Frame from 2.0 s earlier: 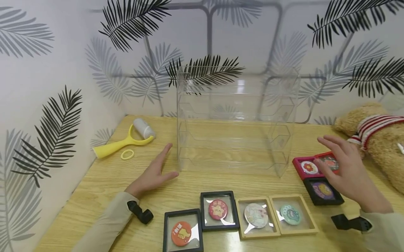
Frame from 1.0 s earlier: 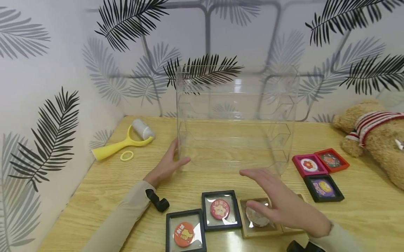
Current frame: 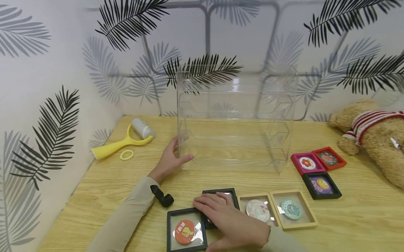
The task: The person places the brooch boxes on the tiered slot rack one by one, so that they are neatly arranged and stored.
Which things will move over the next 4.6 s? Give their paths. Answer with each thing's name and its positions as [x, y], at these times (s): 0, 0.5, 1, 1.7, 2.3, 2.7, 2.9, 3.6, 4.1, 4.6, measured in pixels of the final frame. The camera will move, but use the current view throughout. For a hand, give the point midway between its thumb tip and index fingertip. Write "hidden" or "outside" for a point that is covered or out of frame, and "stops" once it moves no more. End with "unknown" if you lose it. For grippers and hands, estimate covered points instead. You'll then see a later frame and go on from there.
black brooch box with orange thumbs-up badge: [186, 232] [185, 232] [194, 220] [207, 194] [215, 118] [215, 76] [212, 64] [210, 73] stops
right hand: [198, 218] [195, 218] [207, 203] [217, 174] [224, 109] [223, 69] [220, 58] [216, 65] [227, 68] [239, 112]

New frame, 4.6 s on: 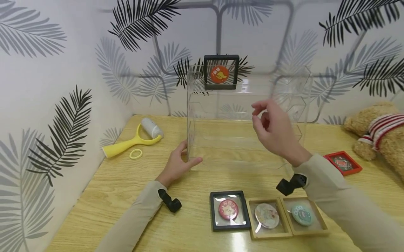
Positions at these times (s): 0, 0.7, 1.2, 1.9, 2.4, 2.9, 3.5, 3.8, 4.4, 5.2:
black brooch box with red star badge: [230, 211] [230, 211] [230, 211] [229, 210] [227, 206] [230, 194] [236, 189] [240, 179] [266, 121] [273, 60]
right hand: [250, 114] [236, 179] [235, 194] [230, 203] [227, 197] [231, 187] [239, 170] [244, 162] [269, 108] [280, 51]

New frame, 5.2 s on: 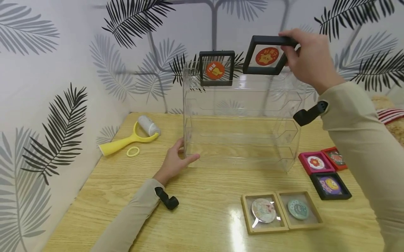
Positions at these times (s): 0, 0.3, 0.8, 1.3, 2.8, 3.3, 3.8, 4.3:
black brooch box with red star badge: [268, 55] [270, 60] [267, 70] stops
right hand: [275, 47] [276, 53] [271, 60] [278, 62] [261, 179] [260, 196] [263, 206] [258, 204]

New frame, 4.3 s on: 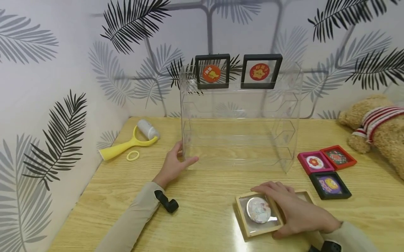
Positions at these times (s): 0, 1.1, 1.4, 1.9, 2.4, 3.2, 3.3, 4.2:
beige brooch box with white patterned badge: [259, 212] [254, 212] [243, 185] [236, 146] [229, 108] [218, 103] stops
right hand: [258, 205] [243, 186] [239, 167] [235, 134] [234, 99] [226, 98] [225, 98] [229, 103]

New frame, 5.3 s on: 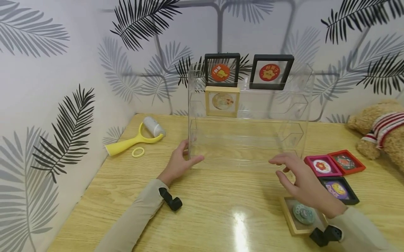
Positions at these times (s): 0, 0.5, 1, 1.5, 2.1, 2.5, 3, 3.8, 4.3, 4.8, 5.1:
beige brooch box with teal badge: [305, 215] [305, 215] [305, 215] [305, 214] [296, 205] [291, 201] [282, 190] [289, 111] [274, 100] [270, 98] [268, 103]
right hand: [268, 163] [277, 182] [298, 197] [299, 207] [289, 198] [284, 192] [279, 171] [301, 104] [283, 89] [279, 89] [278, 95]

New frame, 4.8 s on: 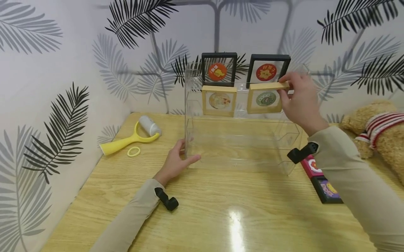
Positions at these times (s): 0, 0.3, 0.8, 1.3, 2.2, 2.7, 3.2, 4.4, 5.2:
pink brooch box with red flower badge: [315, 166] [315, 166] [315, 166] [315, 166] [315, 166] [318, 165] [312, 161] [318, 155] [291, 174]
right hand: [275, 89] [274, 95] [285, 96] [310, 108] [315, 157] [313, 161] [306, 159] [308, 156] [285, 162]

